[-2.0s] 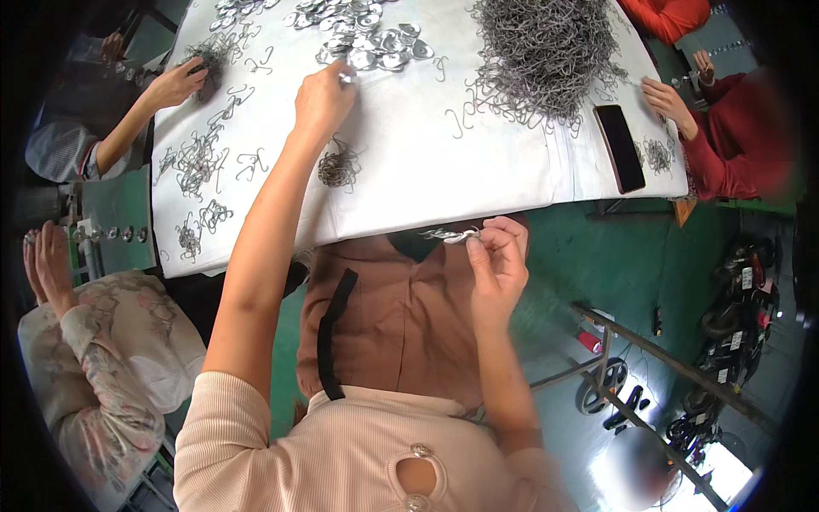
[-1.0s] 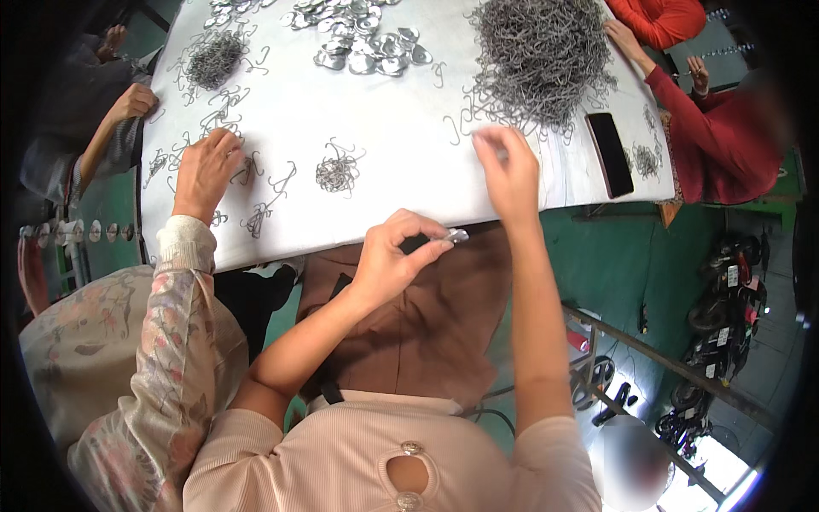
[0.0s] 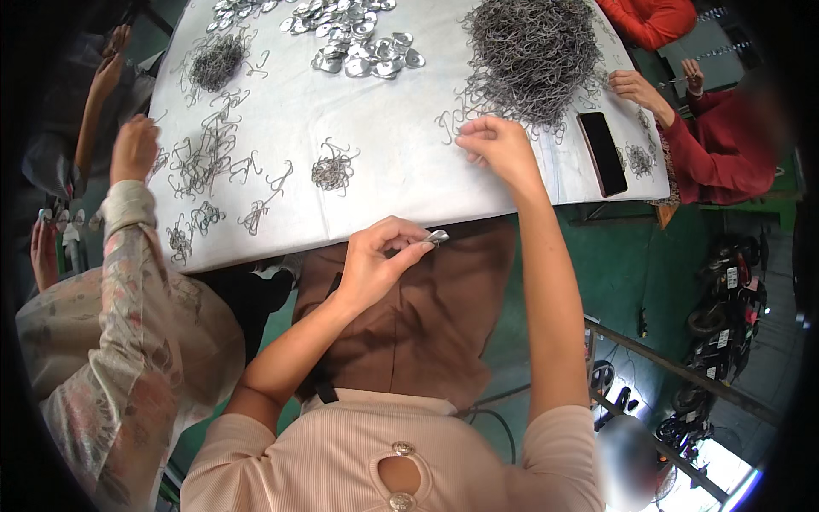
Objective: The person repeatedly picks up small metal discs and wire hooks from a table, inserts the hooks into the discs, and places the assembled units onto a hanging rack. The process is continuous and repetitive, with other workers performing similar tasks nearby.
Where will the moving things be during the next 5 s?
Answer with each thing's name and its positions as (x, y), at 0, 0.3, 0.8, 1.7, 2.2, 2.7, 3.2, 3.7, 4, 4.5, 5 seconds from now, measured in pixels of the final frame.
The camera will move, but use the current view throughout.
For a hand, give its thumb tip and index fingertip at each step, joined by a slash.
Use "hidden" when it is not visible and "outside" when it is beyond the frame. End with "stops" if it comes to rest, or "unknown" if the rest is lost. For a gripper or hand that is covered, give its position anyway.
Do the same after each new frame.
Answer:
chain of metal discs and hooks: (435, 239) (437, 236) (449, 234) (428, 247) (424, 242) (424, 253) (422, 268) (426, 256) (432, 245) (439, 245) (447, 242)
shiny metal disc: (438, 237) (440, 234) (458, 233) hidden hidden hidden hidden hidden hidden hidden hidden
shiny metal disc: hidden hidden hidden (432, 216) (428, 230) (425, 252) (424, 266) (427, 255) (433, 244) (441, 244) (455, 241)
bent wire hook: (454, 134) (454, 238) (472, 235) (437, 237) hidden hidden hidden hidden hidden hidden hidden
bent wire hook: hidden hidden hidden hidden hidden hidden hidden (448, 164) (451, 245) (454, 235) (468, 247)
left hand: (426, 246)/(426, 238) (426, 246)/(425, 236) (403, 150)/(403, 143) (432, 205)/(435, 205) (421, 237)/(437, 223) (418, 262)/(430, 245) (416, 275)/(428, 259) (418, 267)/(427, 241) (422, 255)/(423, 235) (433, 253)/(435, 234) (392, 77)/(391, 64)
right hand: (459, 143)/(463, 137) (464, 224)/(465, 222) (462, 241)/(473, 239) (438, 248)/(441, 243) (434, 243)/(440, 238) (450, 117)/(457, 121) (407, 124)/(412, 123) (452, 161)/(455, 161) (460, 237)/(459, 232) (453, 237)/(459, 235) (458, 253)/(467, 247)

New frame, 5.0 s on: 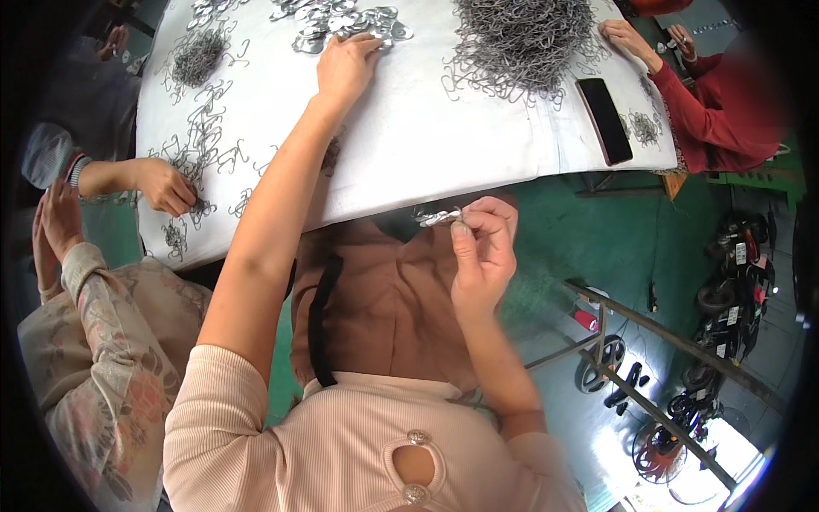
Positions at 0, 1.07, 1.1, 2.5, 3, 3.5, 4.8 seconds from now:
chain of metal discs and hooks: (439, 216) (423, 211) (425, 213) (434, 205) (456, 209) (432, 217) (429, 211)
shiny metal disc: (381, 44) (424, 209) (426, 211) (440, 201) hidden hidden hidden
left hand: (378, 53)/(376, 40) (409, 219)/(420, 203) (411, 221)/(422, 206) (434, 215)/(442, 186) (399, 50)/(405, 42) (427, 99)/(426, 91) (421, 219)/(422, 211)
right hand: (452, 227)/(461, 220) (472, 135)/(477, 130) (477, 115)/(480, 111) (448, 205)/(454, 198) (459, 225)/(468, 220) (447, 216)/(456, 212) (355, 120)/(356, 114)

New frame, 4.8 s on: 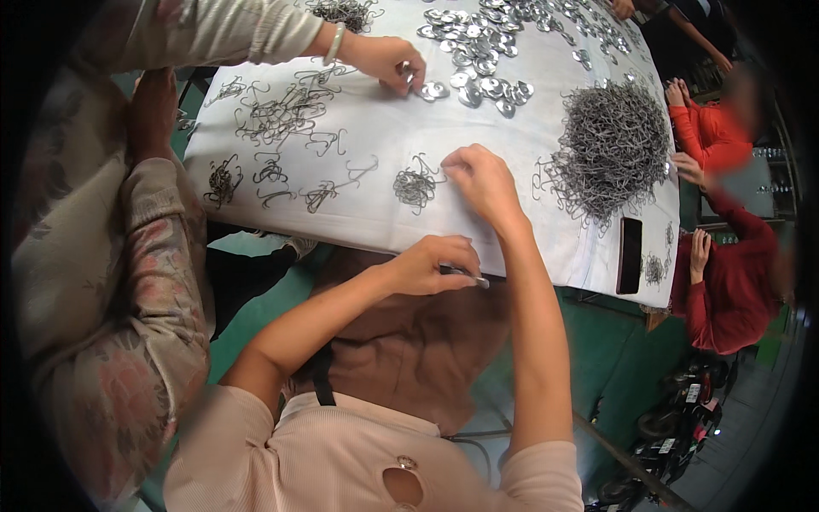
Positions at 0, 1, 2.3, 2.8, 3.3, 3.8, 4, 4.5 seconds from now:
chain of metal discs and hooks: (479, 282) (466, 273) (463, 274) (468, 274) (472, 269) (480, 275) (484, 280) (487, 291)
bent wire hook: hidden hidden hidden (537, 177) (516, 219) (484, 275) (489, 279) hidden
left hand: (469, 285)/(473, 279) (475, 289)/(488, 275) (458, 281)/(461, 275) (459, 279)/(465, 273) (464, 274)/(467, 268) (470, 280)/(472, 271) (473, 284)/(476, 273) (496, 142)/(507, 131)
right hand: (450, 173)/(451, 167) (369, 176)/(370, 168) (541, 165)/(541, 162) (543, 177)/(542, 174) (535, 239)/(532, 238) (483, 282)/(487, 282) (489, 284)/(494, 284) (497, 305)/(505, 306)

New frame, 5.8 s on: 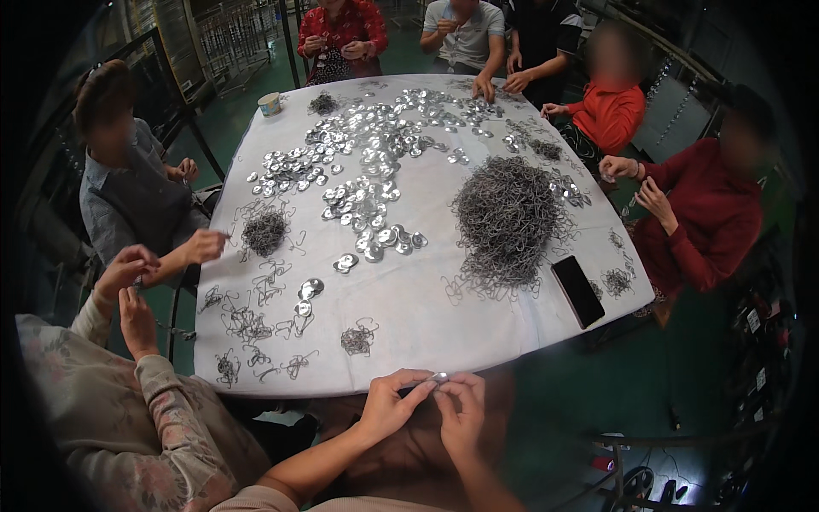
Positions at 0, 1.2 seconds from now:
right hand: (435, 393)/(442, 389) (439, 295)/(447, 278)

